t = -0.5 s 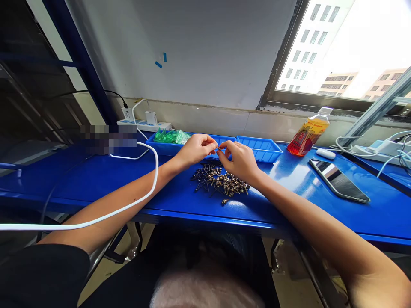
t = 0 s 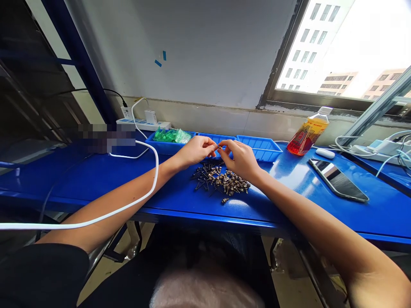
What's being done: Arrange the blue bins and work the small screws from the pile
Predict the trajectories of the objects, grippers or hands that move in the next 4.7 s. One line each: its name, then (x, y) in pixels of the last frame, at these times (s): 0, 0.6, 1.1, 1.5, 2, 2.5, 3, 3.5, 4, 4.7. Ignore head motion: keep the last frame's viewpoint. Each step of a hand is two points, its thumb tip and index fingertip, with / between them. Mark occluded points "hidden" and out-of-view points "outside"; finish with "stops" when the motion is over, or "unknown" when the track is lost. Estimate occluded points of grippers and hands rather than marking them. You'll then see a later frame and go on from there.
left hand: (218, 148)/(218, 152) (221, 146)/(219, 150) (218, 145)/(219, 145) stops

